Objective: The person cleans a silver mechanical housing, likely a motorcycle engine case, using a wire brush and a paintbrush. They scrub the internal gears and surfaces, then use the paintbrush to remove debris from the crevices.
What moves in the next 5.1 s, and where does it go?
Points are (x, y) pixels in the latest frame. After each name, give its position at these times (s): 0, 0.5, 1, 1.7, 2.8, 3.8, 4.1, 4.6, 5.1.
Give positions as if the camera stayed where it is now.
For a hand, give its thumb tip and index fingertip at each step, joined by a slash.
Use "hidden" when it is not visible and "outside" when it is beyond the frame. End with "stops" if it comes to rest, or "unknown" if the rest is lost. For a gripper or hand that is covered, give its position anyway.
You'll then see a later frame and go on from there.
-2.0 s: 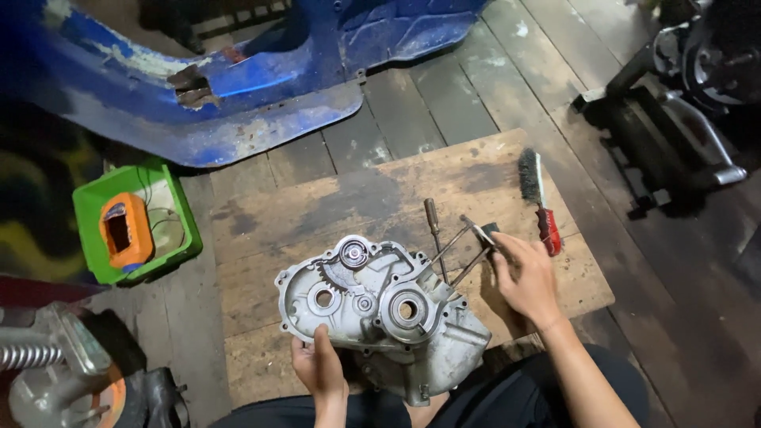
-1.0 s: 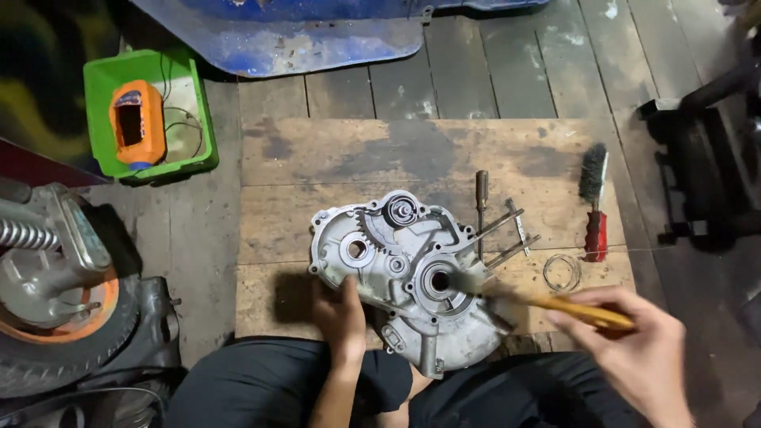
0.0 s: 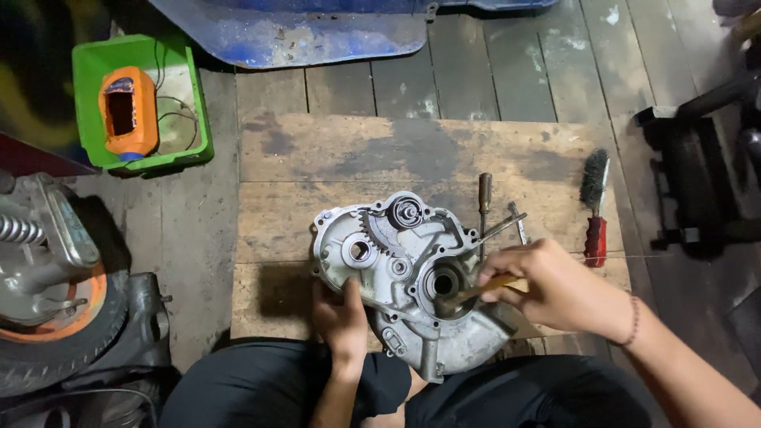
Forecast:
wooden-handled paintbrush: (482, 289) (491, 294) (483, 285) (505, 293) (512, 277) (492, 276) (495, 297) (500, 285) (540, 274)
right hand: (485, 295)/(479, 293) (503, 304)/(490, 299) (488, 294)/(483, 290) (515, 305)/(513, 298) (521, 287)/(534, 276) (498, 283)/(505, 282) (494, 305)/(505, 300) (508, 291)/(522, 292) (547, 286)/(560, 279)

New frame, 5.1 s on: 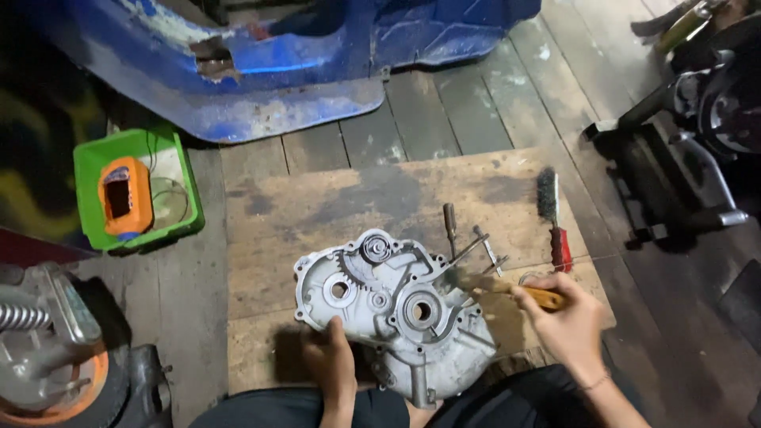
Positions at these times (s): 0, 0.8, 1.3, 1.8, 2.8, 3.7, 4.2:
wooden-handled paintbrush: (505, 288) (516, 264) (516, 275) (518, 278) (510, 249) (569, 251) (518, 256)
left hand: (332, 320)/(326, 315) (330, 318)/(320, 313) (330, 319)/(320, 310) (330, 320)/(317, 309) (331, 324)/(326, 316) (328, 317)/(312, 310) (330, 317)/(305, 315)
right hand: (513, 298)/(524, 290) (524, 265)/(537, 263) (521, 277)/(532, 276) (521, 278)/(530, 278) (517, 246)/(527, 247) (585, 261)/(583, 257) (526, 280)/(526, 274)

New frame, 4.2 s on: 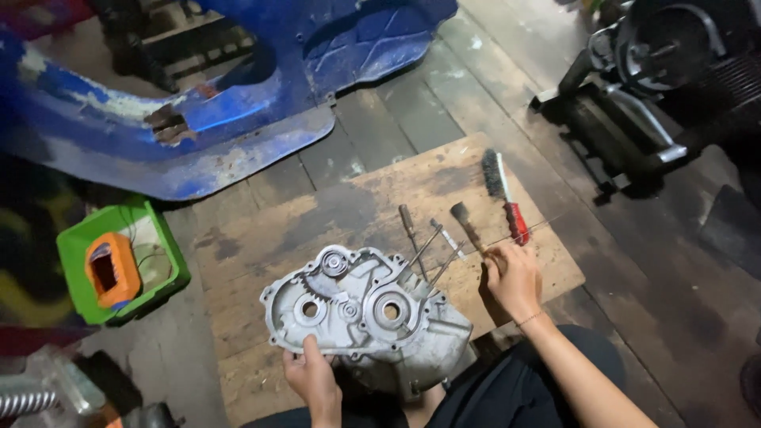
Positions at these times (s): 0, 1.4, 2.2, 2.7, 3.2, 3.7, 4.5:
thin metal scraper blade: (449, 240) (461, 374) (455, 356) (455, 358) (454, 369) (452, 357) (449, 357)
right hand: (491, 261)/(489, 255) (443, 371)/(441, 373) (445, 357)/(432, 359) (450, 355)/(440, 360) (446, 365)/(436, 371) (446, 354)/(436, 353) (458, 353)/(450, 349)

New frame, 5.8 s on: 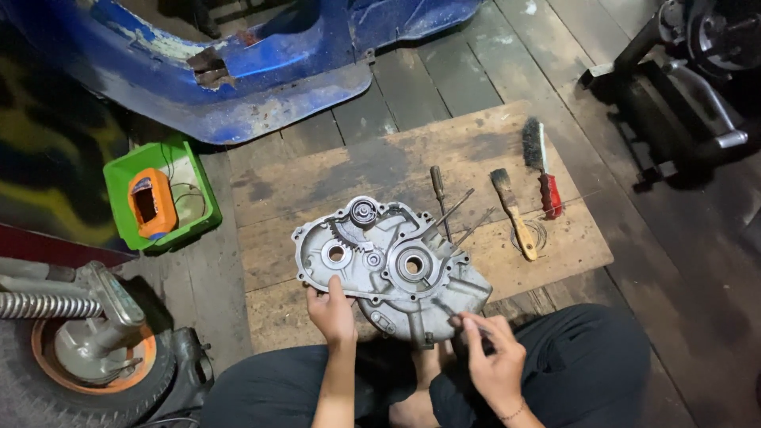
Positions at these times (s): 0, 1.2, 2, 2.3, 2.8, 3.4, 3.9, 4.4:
thin metal scraper blade: (459, 319) (467, 311) (455, 315) (470, 306) (460, 318) (478, 308) (460, 309) (474, 304)
left hand: (333, 278)/(305, 288) (333, 280)/(322, 275) (333, 279)/(309, 285) (333, 280)/(320, 275) (334, 278)/(306, 289) (333, 279)/(307, 285) (334, 279)/(319, 276) (334, 280)/(326, 275)
right hand: (467, 323)/(463, 314) (472, 307)/(462, 308) (463, 316)/(456, 311) (477, 307)/(472, 300) (464, 317)/(453, 314) (488, 306)/(479, 304) (466, 311)/(459, 307) (480, 301)/(475, 300)

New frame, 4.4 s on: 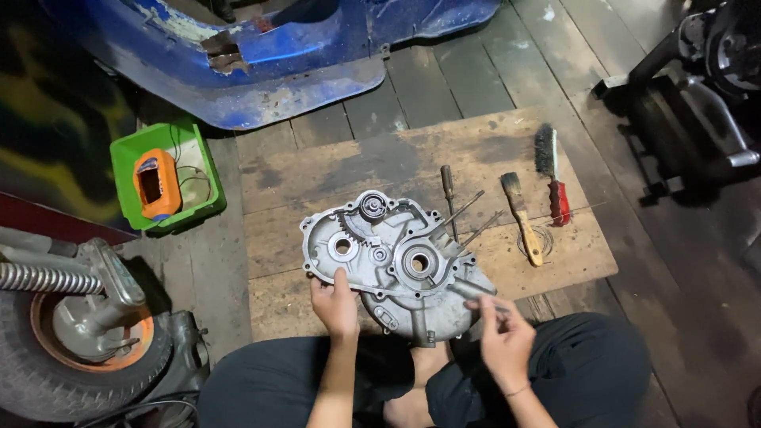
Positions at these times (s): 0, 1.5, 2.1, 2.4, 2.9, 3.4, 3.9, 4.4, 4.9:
thin metal scraper blade: (478, 303) (405, 297) (408, 299) (423, 308) (430, 309) (416, 301) (428, 308) (418, 307) (444, 311)
right hand: (484, 301)/(478, 299) (420, 307)/(414, 300) (418, 315)/(413, 306) (432, 327)/(428, 317) (437, 318)/(437, 316) (424, 313)/(431, 317) (436, 325)/(447, 332) (427, 322)/(435, 332) (451, 324)/(459, 332)

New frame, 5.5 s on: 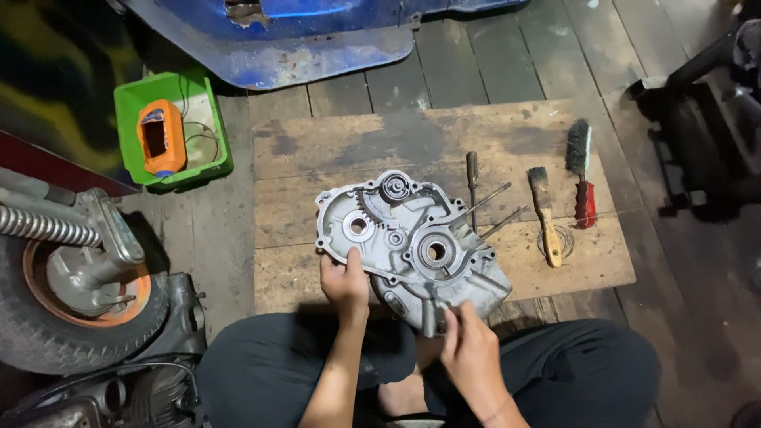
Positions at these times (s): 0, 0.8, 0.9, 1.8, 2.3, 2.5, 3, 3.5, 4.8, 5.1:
thin metal scraper blade: (439, 300) (443, 297) (445, 298) (446, 299) (463, 301) (467, 298) (485, 295) (490, 282) (509, 268) (502, 272)
right hand: (449, 316)/(456, 327) (452, 311)/(458, 318) (454, 314)/(460, 324) (455, 311)/(462, 321) (474, 314)/(480, 325) (476, 311)/(482, 322) (494, 307)/(500, 314) (499, 290)/(504, 300) (518, 279)/(519, 286) (511, 283)/(514, 289)

